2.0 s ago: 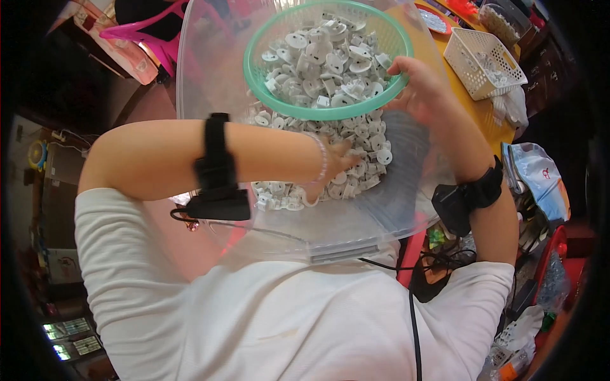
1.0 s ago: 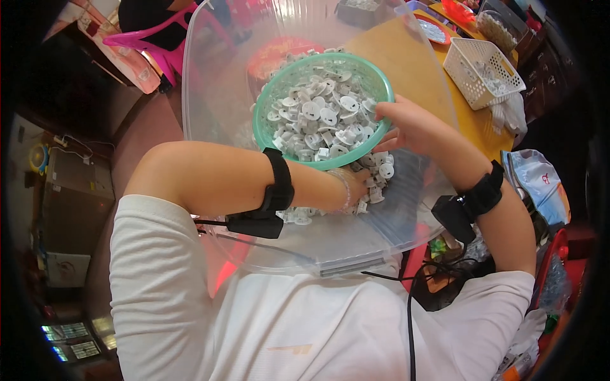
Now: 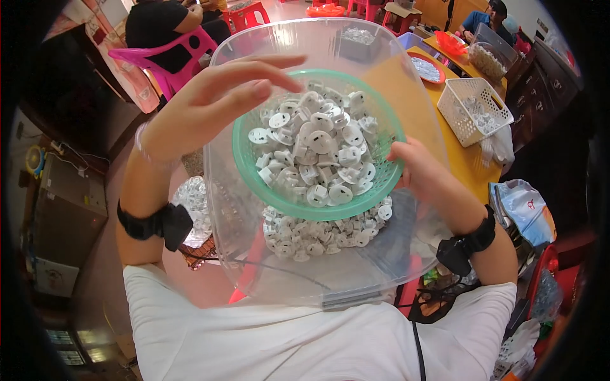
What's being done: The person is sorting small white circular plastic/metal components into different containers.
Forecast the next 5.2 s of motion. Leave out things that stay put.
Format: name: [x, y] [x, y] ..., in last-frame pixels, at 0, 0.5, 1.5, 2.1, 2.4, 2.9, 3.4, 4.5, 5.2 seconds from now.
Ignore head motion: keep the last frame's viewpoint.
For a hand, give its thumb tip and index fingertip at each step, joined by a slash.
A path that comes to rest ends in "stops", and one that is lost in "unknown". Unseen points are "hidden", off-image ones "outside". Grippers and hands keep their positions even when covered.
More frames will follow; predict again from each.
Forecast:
green round plastic basket: [319, 145] [331, 103] [324, 105] [324, 114] [333, 111] [325, 129] [334, 105] [449, 174] [445, 153]
large clear plastic bin: [326, 186] [326, 186] [326, 186] [326, 186] [326, 186] [326, 186] [320, 206] [333, 154] [328, 135]
handful of white round components: hidden hidden hidden [365, 218] [343, 239] [326, 122] hidden hidden hidden
left hand: [276, 97]/[295, 97] [327, 261]/[329, 249] [378, 226]/[370, 199] [351, 229]/[364, 215] [333, 249]/[356, 238] [250, 55]/[268, 41] [214, 157]/[224, 124] [202, 141]/[209, 120] [207, 148]/[198, 125]
right hand: [390, 152]/[381, 145] [397, 123]/[389, 122] [397, 123]/[390, 122] [397, 127]/[389, 122] [397, 129]/[392, 125] [396, 144]/[388, 138] [438, 134]/[416, 122] [470, 215]/[465, 206] [467, 206]/[454, 206]

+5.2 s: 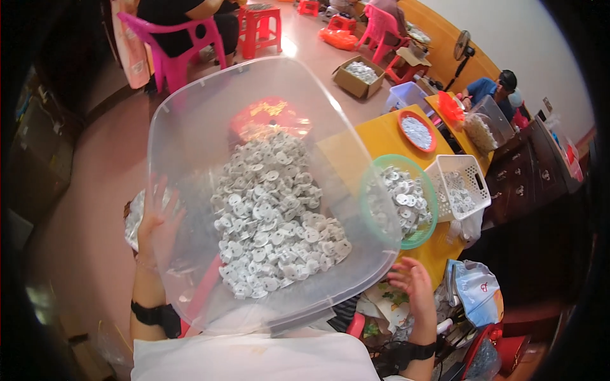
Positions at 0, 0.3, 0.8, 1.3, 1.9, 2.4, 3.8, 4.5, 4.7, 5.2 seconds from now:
large clear plastic bin: [272, 200] [267, 212] [244, 171] [266, 132] [261, 127] [260, 114] stops
left hand: [159, 219]/[152, 177] [160, 204]/[160, 167] [169, 121]/[184, 96] [207, 88]/[224, 67] [204, 117]/[213, 92] [238, 164]/[231, 155] [286, 187]/[296, 175] [330, 284]/[343, 289] [327, 289]/[340, 293] [332, 297]/[342, 304]
right hand: [412, 265]/[403, 256] [394, 245]/[381, 202] [337, 211]/[341, 172] [328, 178]/[344, 148] [299, 178]/[328, 148] [308, 195]/[319, 171] [448, 366]/[441, 361] [349, 354]/[368, 360] [349, 348]/[364, 356] [361, 375]/[385, 377]

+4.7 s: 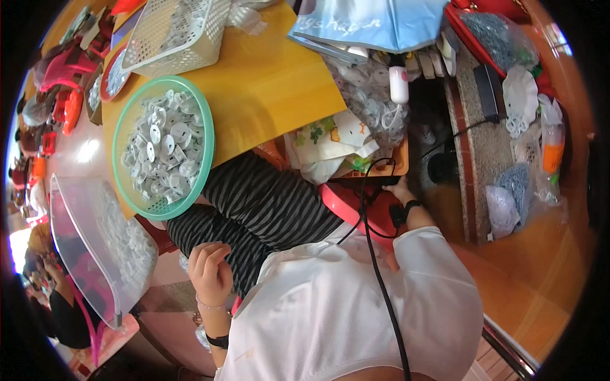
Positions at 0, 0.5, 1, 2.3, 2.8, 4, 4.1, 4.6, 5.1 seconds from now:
large clear plastic bin: [103, 243] [103, 243] [103, 243] [95, 262] [97, 264] [117, 245] [117, 245] [109, 248] [109, 248]
black device with cable: hidden [437, 172] [488, 158] hidden [495, 146] stops
red plastic stool: [157, 238] [157, 238] [157, 238] [157, 238] [157, 238] [165, 220] [166, 220] [159, 239] [159, 239]
left hand: [220, 259]/[225, 249] [237, 251]/[246, 246] [236, 254]/[241, 250] [113, 257]/[113, 267] [124, 291]/[122, 297] [180, 228]/[178, 228] [181, 228]/[178, 230] [206, 235]/[210, 234] [209, 223]/[207, 222]
right hand: [381, 187]/[403, 171] [412, 203]/[434, 172] [481, 163]/[507, 139] [303, 116]/[276, 91] [302, 122]/[259, 98] [308, 112]/[268, 99] [308, 112]/[265, 99] [305, 113]/[260, 100] [309, 124]/[267, 108]

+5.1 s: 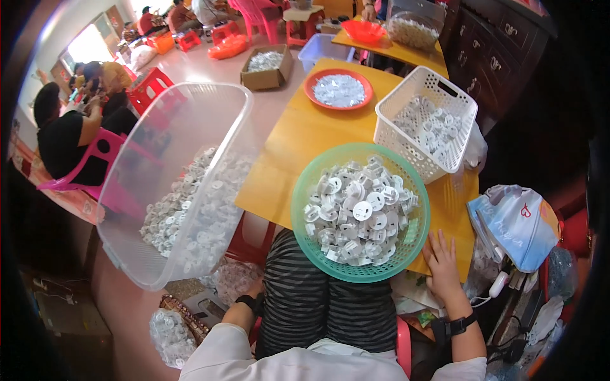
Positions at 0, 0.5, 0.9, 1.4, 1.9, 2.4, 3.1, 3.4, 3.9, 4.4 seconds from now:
green round plastic basket: [360, 212] [360, 212] [360, 212] [358, 211] [354, 216] [344, 202] [369, 218] stops
white rectangular perforated basket: [425, 124] [425, 124] [425, 124] [425, 124] [437, 130] [449, 151] [459, 157] [458, 154] [461, 156] [464, 159]
left hand: [277, 268]/[271, 263] [269, 283]/[265, 275] [252, 247]/[255, 243] [312, 244]/[326, 233] [317, 258]/[327, 242] [314, 249]/[318, 236] unknown
right hand: [431, 273]/[423, 243] [430, 274]/[423, 242] [420, 270]/[424, 241] [449, 215]/[451, 185] [445, 174]/[449, 166] [476, 204]/[478, 197] [449, 217]/[455, 197] [437, 206]/[447, 200] [442, 207]/[452, 204] [439, 220]/[450, 217]

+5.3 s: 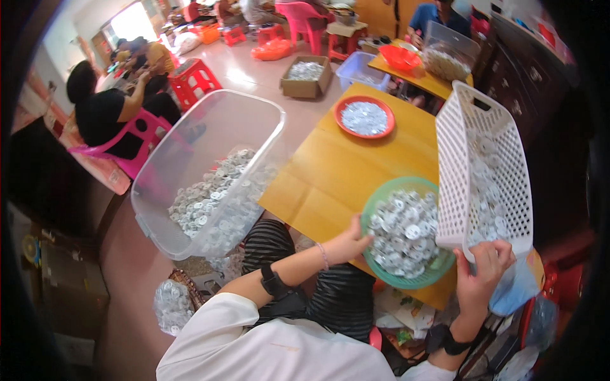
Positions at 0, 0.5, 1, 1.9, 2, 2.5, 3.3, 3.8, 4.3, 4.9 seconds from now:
green round plastic basket: [408, 232] [414, 238] [414, 238] [414, 238] [414, 238] [414, 238] [420, 232] [423, 233] stops
white rectangular perforated basket: [483, 176] [465, 168] [466, 173] [454, 194] [448, 191] [362, 215] [304, 228] [309, 200] [318, 176] [321, 167]
red plate of small white pieces: [364, 118] [364, 118] [371, 122] [408, 158] stops
left hand: [372, 235]/[364, 216] [341, 135]/[341, 138] [354, 132]/[359, 133] [375, 160]/[374, 159] [358, 170]/[360, 157] [316, 286]/[301, 228] [260, 251]/[261, 213] [295, 250]/[302, 228] [314, 232]/[316, 228] [299, 225]/[305, 219]
right hand: [459, 254]/[472, 257] [463, 256]/[477, 259] [463, 261]/[476, 261] [440, 294]/[458, 297] [431, 296]/[448, 299] [337, 314]/[337, 314] [407, 281]/[414, 268] [417, 284]/[421, 277] [360, 314]/[360, 307] [372, 266]/[365, 264]

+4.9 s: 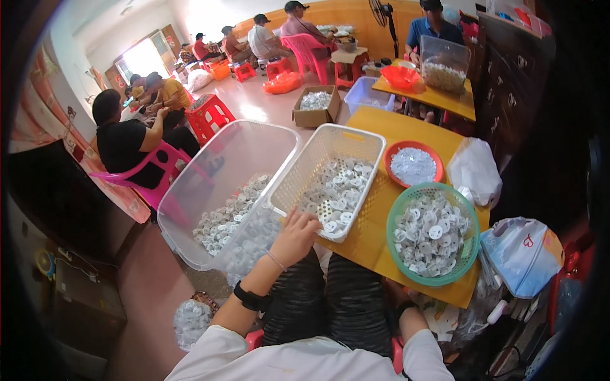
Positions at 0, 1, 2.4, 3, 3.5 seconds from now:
red plate of small white pieces: [414, 166] [414, 166] [401, 172] [398, 178] [396, 185]
left hand: [313, 234]/[318, 228] [383, 232]/[381, 227] [386, 187]/[388, 189] [386, 199]/[388, 202] [386, 206]/[390, 206]
right hand: [388, 275]/[381, 275] [383, 281]/[375, 284] [379, 281]/[373, 287] [379, 290]/[376, 289] [445, 278]/[422, 286]

